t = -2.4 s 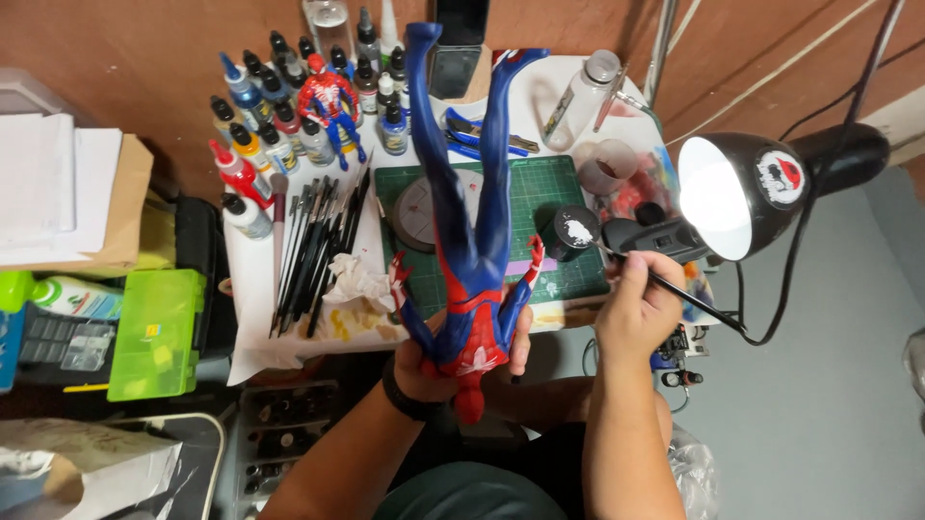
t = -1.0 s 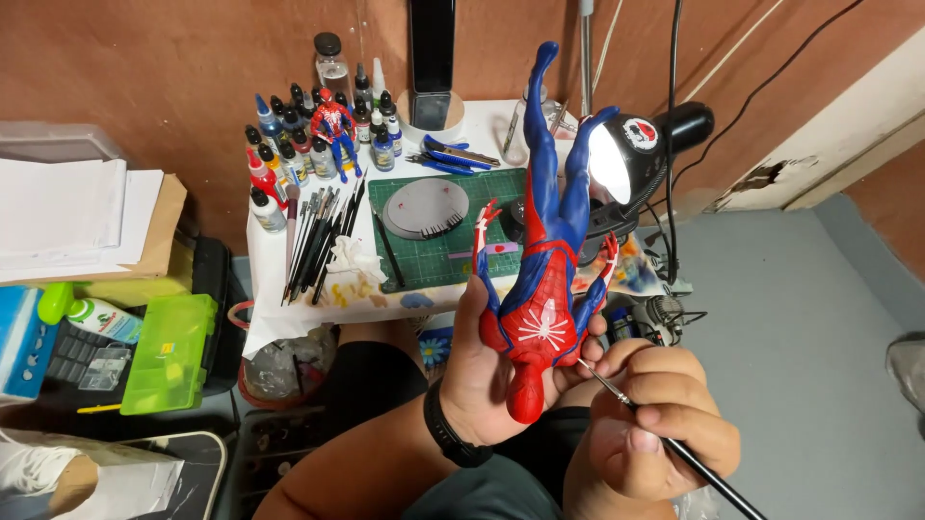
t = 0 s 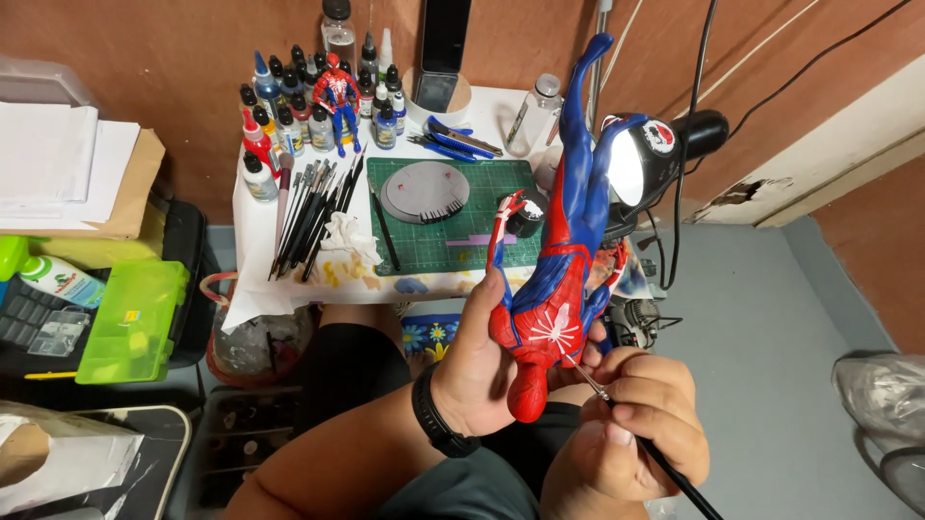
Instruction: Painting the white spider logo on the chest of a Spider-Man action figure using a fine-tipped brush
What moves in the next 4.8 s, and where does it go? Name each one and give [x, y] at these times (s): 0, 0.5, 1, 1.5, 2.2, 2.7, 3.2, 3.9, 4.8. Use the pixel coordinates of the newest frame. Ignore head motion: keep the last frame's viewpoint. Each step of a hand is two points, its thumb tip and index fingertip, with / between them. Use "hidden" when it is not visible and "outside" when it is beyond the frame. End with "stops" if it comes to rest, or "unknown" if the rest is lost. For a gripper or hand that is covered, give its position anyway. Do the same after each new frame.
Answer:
left hand: [491, 274]/[595, 300] [492, 275]/[592, 317] [492, 279]/[593, 304] [494, 276]/[592, 306] [495, 279]/[590, 315] [491, 278]/[590, 324] [491, 277]/[592, 306] [493, 278]/[589, 309] [492, 280]/[593, 301]
right hand: [616, 422]/[620, 418] [614, 415]/[617, 412] [607, 412]/[608, 406] [602, 407]/[604, 402] [608, 413]/[613, 409] [605, 406]/[604, 404] [605, 409]/[610, 405] [605, 411]/[607, 408] [609, 419]/[610, 412]

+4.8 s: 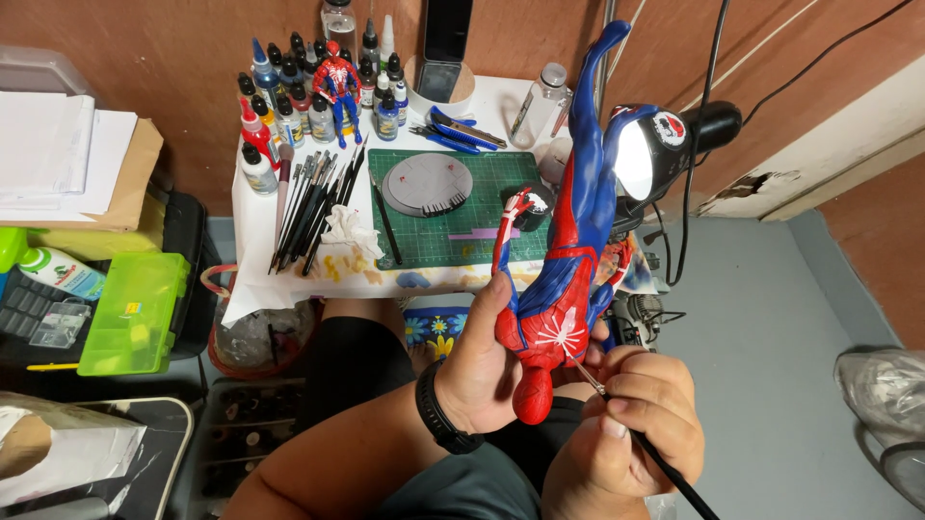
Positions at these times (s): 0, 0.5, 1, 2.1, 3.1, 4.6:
large Spider-Man action figure: [575, 243] [576, 243] [576, 244] [560, 235] [513, 210] [502, 273]
fine-tipped black paintbrush: [649, 448] [648, 449] [648, 449] [684, 437] [679, 420] [639, 422]
left hand: [496, 276]/[599, 298] [496, 277]/[597, 299] [495, 278]/[600, 302] [476, 269]/[595, 294] [439, 258]/[550, 269] [436, 298]/[514, 329]
right hand: [615, 419]/[616, 412] [617, 421]/[618, 417] [614, 423]/[617, 422] [632, 409]/[636, 398] [616, 383]/[619, 372] [583, 415]/[586, 402]

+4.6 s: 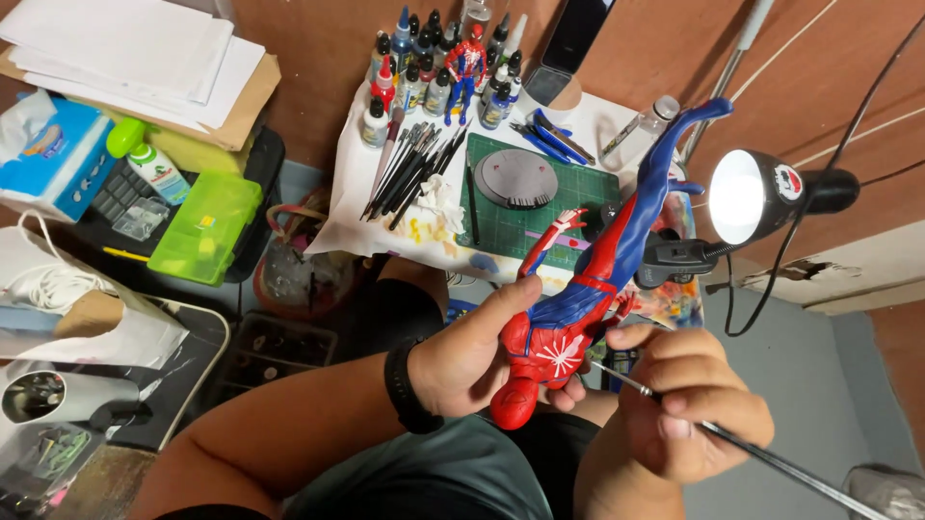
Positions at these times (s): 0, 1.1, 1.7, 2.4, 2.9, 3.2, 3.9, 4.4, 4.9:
large Spider-Man action figure: [604, 272] [567, 234] [571, 225] [588, 236] [590, 240] [590, 240] [531, 214] [532, 206] [557, 206]
fine-tipped black paintbrush: [728, 436] [693, 439] [686, 428] [664, 438] [652, 439] [651, 437] [683, 276] [670, 259] [705, 346]
left hand: [537, 278]/[598, 327] [488, 247]/[583, 296] [497, 263]/[586, 285] [519, 271]/[597, 308] [518, 275]/[598, 314] [518, 276]/[597, 313] [473, 256]/[553, 281] [471, 245]/[549, 274] [494, 247]/[580, 255]
right hand: [670, 416]/[673, 407] [635, 415]/[634, 401] [634, 402]/[638, 390] [615, 398]/[614, 395] [604, 399]/[606, 396] [602, 397]/[604, 395] [656, 251]/[659, 246] [644, 239]/[645, 233] [679, 341]/[679, 325]

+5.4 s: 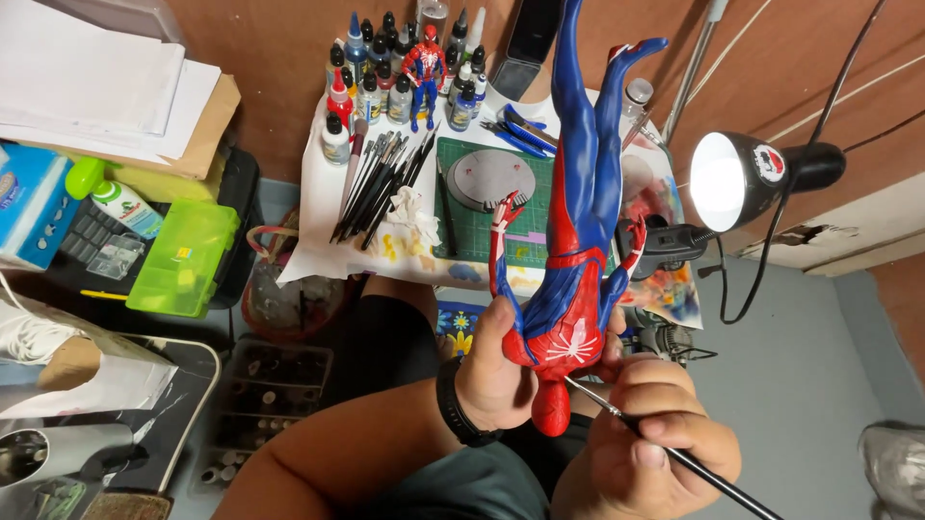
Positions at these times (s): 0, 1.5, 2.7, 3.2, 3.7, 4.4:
right hand: [647, 446]/[651, 432] [627, 421]/[632, 413] [631, 423]/[638, 413] [625, 419]/[627, 412] stops

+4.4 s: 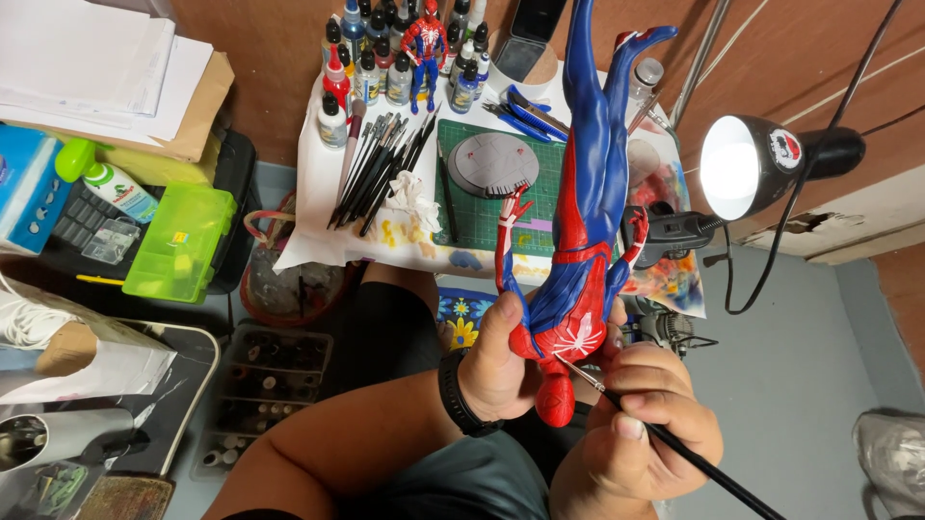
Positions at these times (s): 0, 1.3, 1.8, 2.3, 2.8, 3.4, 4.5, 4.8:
fine-tipped black paintbrush: [671, 439] [680, 437] [684, 439] [695, 439] [679, 439] [679, 440] [686, 440] [688, 441]
right hand: [628, 413]/[632, 408] [637, 413]/[645, 405] [640, 412]/[649, 405] [649, 416]/[660, 408] [637, 417]/[642, 409] [631, 415]/[637, 407] [639, 416]/[646, 405] [643, 415]/[650, 405]

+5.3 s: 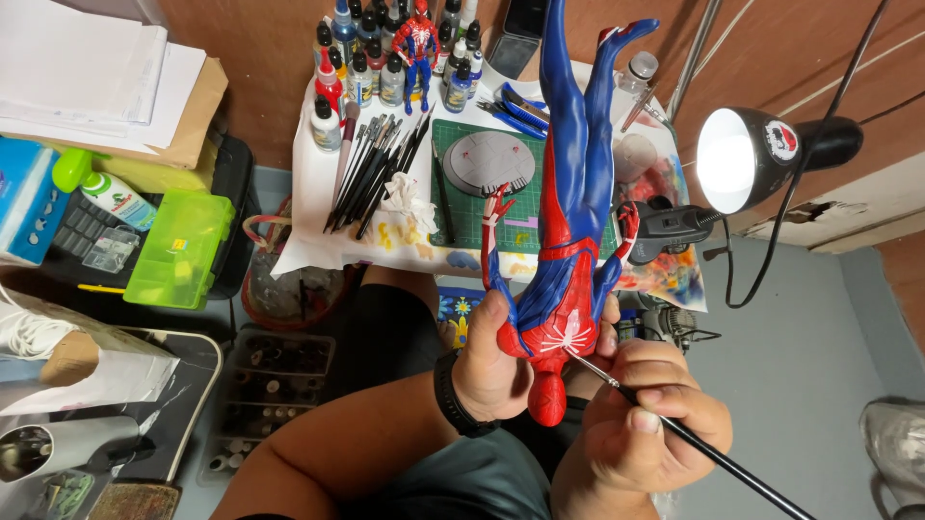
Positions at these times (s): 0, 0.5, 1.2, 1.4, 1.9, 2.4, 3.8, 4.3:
large Spider-Man action figure: [569, 234] [570, 235] [520, 218] [503, 212] [503, 206] [530, 211] [542, 227] [544, 227]
fine-tipped black paintbrush: [689, 436] [687, 438] [734, 354] [673, 248] [668, 228] [660, 406] [646, 416] [645, 415]
left hand: [491, 299]/[610, 313] [491, 300]/[609, 308] [456, 282]/[557, 269] [431, 267]/[534, 274] [440, 256]/[530, 271] [458, 260]/[569, 266] [475, 283]/[574, 287] [476, 282]/[576, 289]
right hand: [645, 413]/[652, 402] [635, 412]/[642, 401] [691, 309]/[694, 302] [652, 227]/[654, 223] [636, 214]/[635, 210] [610, 387]/[620, 371] [600, 381]/[601, 377] [598, 381]/[599, 378]

